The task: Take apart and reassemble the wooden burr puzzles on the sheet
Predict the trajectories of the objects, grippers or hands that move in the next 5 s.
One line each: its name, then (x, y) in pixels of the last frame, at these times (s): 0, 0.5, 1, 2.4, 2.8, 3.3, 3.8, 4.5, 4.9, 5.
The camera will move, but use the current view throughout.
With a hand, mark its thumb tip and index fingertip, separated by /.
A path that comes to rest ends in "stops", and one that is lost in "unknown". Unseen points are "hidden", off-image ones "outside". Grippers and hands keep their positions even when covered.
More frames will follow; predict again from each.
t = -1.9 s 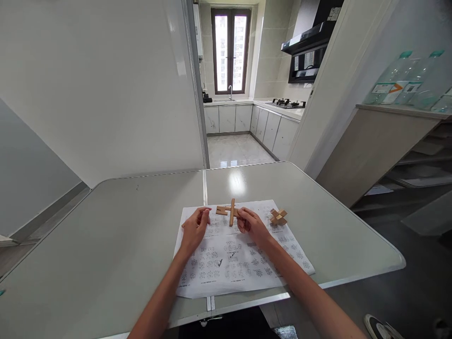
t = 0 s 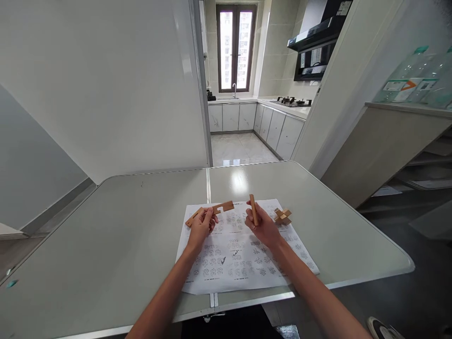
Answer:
flat wooden puzzle piece with side notch: (222, 207) (221, 227) (225, 234) hidden hidden (181, 233) (188, 231) stops
flat wooden puzzle piece with side notch: (254, 210) (243, 215) (230, 225) (218, 226) (211, 221) (206, 213) (200, 215) stops
light wooden block burr puzzle: (282, 218) (282, 218) (282, 218) (282, 218) (282, 218) (281, 217) (241, 220) (233, 223) stops
left hand: (214, 208)/(216, 217) (217, 214)/(217, 223) (221, 219)/(219, 225) (223, 223)/(215, 223) (220, 221)/(207, 211) (213, 213)/(207, 206) (236, 231)/(232, 213) (238, 237)/(234, 215) stops
right hand: (254, 203)/(245, 205) (242, 208)/(238, 211) (231, 223)/(229, 220) (235, 220)/(233, 224) (236, 219)/(234, 223) (284, 217)/(291, 213) (248, 217)/(250, 220) (236, 230)/(231, 231) (236, 229)/(242, 226) (236, 227)/(242, 225)

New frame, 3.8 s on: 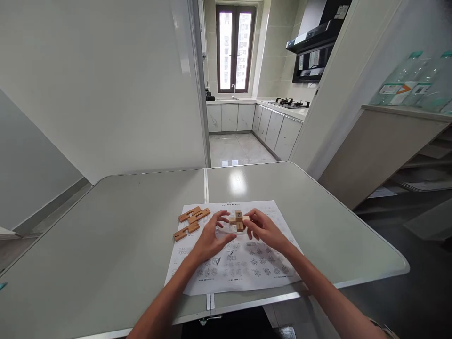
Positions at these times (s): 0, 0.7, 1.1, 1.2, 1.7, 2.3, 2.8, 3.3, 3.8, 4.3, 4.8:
light wooden block burr puzzle: (239, 221) (231, 225) (232, 225) (232, 225) (230, 222) (228, 220) (217, 213) (230, 219) (232, 221) (233, 225) (234, 229)
left hand: (234, 232)/(230, 215) (235, 239)/(232, 216) (238, 238)/(232, 218) (238, 237)/(232, 217) (236, 232)/(231, 216) (234, 229)/(228, 215) (222, 216)/(218, 210) (235, 232)/(229, 211) (232, 227)/(226, 211) (227, 232)/(223, 216) (234, 245)/(232, 220)
right hand: (246, 219)/(248, 222) (234, 232)/(229, 233) (234, 231)/(240, 228) (234, 229)/(240, 227) (234, 228)/(234, 223) (235, 221)/(232, 215) (236, 218)/(236, 221) (237, 218)/(237, 218) (240, 215)/(236, 222) (249, 207)/(249, 219) (239, 217)/(239, 222)

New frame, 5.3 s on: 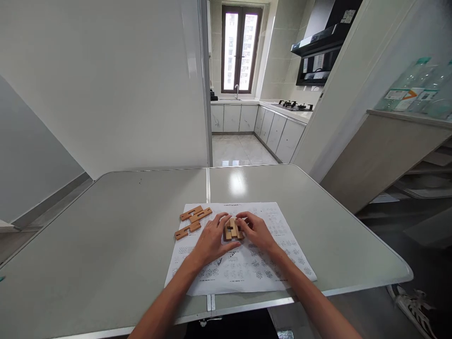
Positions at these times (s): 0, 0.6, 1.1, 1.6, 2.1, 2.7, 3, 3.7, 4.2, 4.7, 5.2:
flat wooden puzzle piece with side notch: (188, 230) (188, 230) (188, 230) (188, 230) (188, 230) (188, 230) (188, 230) (188, 230) (188, 230) (181, 232) (179, 233)
light wooden block burr puzzle: (233, 230) (227, 230) (213, 222) (212, 220) (207, 219) stops
left hand: (239, 245)/(236, 217) (236, 240)/(231, 217) (220, 225)/(212, 210) (219, 221)/(215, 215) (228, 241)/(227, 249) (228, 241)/(226, 249) (228, 241)/(227, 249) (227, 241)/(227, 250) (227, 239)/(225, 248) (187, 227)/(179, 228) (182, 235)/(174, 238)

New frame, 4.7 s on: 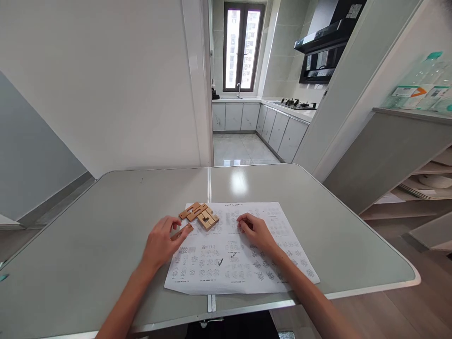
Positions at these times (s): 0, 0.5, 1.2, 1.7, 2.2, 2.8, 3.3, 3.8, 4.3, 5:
flat wooden puzzle piece with closed slot: (189, 210) (189, 210) (192, 208) (193, 208) (190, 212) (197, 250) (234, 236) (233, 227) (233, 226) (231, 230)
flat wooden puzzle piece with side notch: (181, 233) (178, 234) hidden hidden hidden (201, 259) (237, 247) (238, 238) (238, 230) (250, 206)
flat wooden puzzle piece with side notch: (197, 212) (197, 212) (199, 210) (198, 210) (194, 215) (199, 254) (236, 242) (234, 239) (232, 236) (241, 241)
left hand: (187, 227)/(180, 228) (183, 235)/(174, 238) (194, 207)/(191, 212) (195, 211)/(191, 205) (187, 219)/(189, 210) (192, 266)/(196, 246) (230, 248)/(237, 237) (236, 237)/(235, 225) (234, 237)/(231, 224) (237, 244)/(234, 241)
right hand: (242, 222)/(238, 224) (242, 222)/(238, 224) (242, 222)/(238, 224) (243, 222)/(239, 224) (243, 222)/(239, 224) (243, 222)/(238, 224) (243, 220)/(239, 223) (236, 230)/(234, 227) (237, 228)/(239, 225) (253, 208)/(253, 214)

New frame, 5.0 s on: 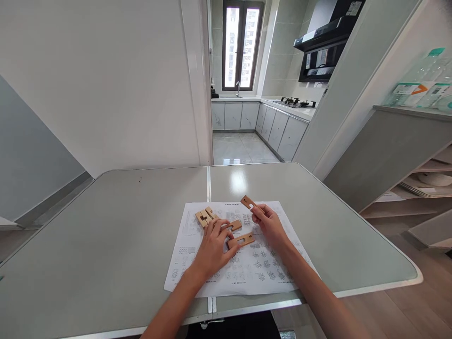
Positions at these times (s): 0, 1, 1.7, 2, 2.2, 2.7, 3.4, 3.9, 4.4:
flat wooden puzzle piece with side notch: (251, 205) (232, 219) (232, 220) (232, 221) (233, 221) (233, 221) (231, 219) stops
flat wooden puzzle piece with side notch: (242, 241) (223, 215) (224, 216) (224, 216) (226, 218) (227, 217) (236, 224) stops
left hand: (238, 244)/(234, 241) (222, 222)/(224, 215) (225, 226)/(225, 212) (226, 226)/(226, 212) (226, 227)/(227, 212) (225, 228)/(227, 212) (232, 235)/(239, 220) (231, 235)/(233, 224) (229, 234)/(232, 225)
right hand: (253, 207)/(253, 213) (239, 223)/(236, 229) (239, 223)/(236, 231) (240, 223)/(237, 232) (239, 224)/(236, 233) (238, 225)/(235, 233) (237, 226)/(236, 235) stops

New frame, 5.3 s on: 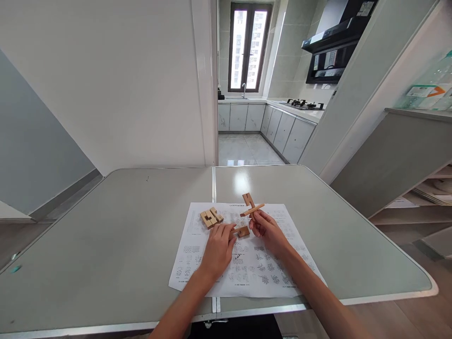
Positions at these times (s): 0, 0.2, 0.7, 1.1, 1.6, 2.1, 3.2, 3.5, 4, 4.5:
flat wooden puzzle piece with closed slot: (240, 233) (240, 235) (234, 223) (236, 225) (239, 228) (244, 225) stops
flat wooden puzzle piece with side notch: (251, 205) (251, 205) (245, 209) (239, 212) (238, 215) (240, 215) (241, 216) (241, 217) stops
flat wooden puzzle piece with side notch: (252, 210) (252, 210) (250, 213) (246, 217) (246, 220) (245, 228) (242, 231) (246, 231) (247, 218) (244, 231)
left hand: (233, 237)/(238, 227) (235, 237)/(240, 233) (231, 224)/(235, 222) (234, 226)/(238, 219) (236, 228)/(238, 223) (236, 226)/(235, 238) (235, 226)/(238, 236) (243, 233)/(245, 236) stops
right hand: (255, 212)/(251, 219) (255, 212)/(252, 218) (252, 215)/(249, 225) (246, 223)/(244, 231) (245, 229)/(239, 234) (249, 229)/(248, 238) (247, 234)/(246, 245) (251, 232)/(258, 247) (250, 226)/(260, 247) (250, 227)/(258, 244)

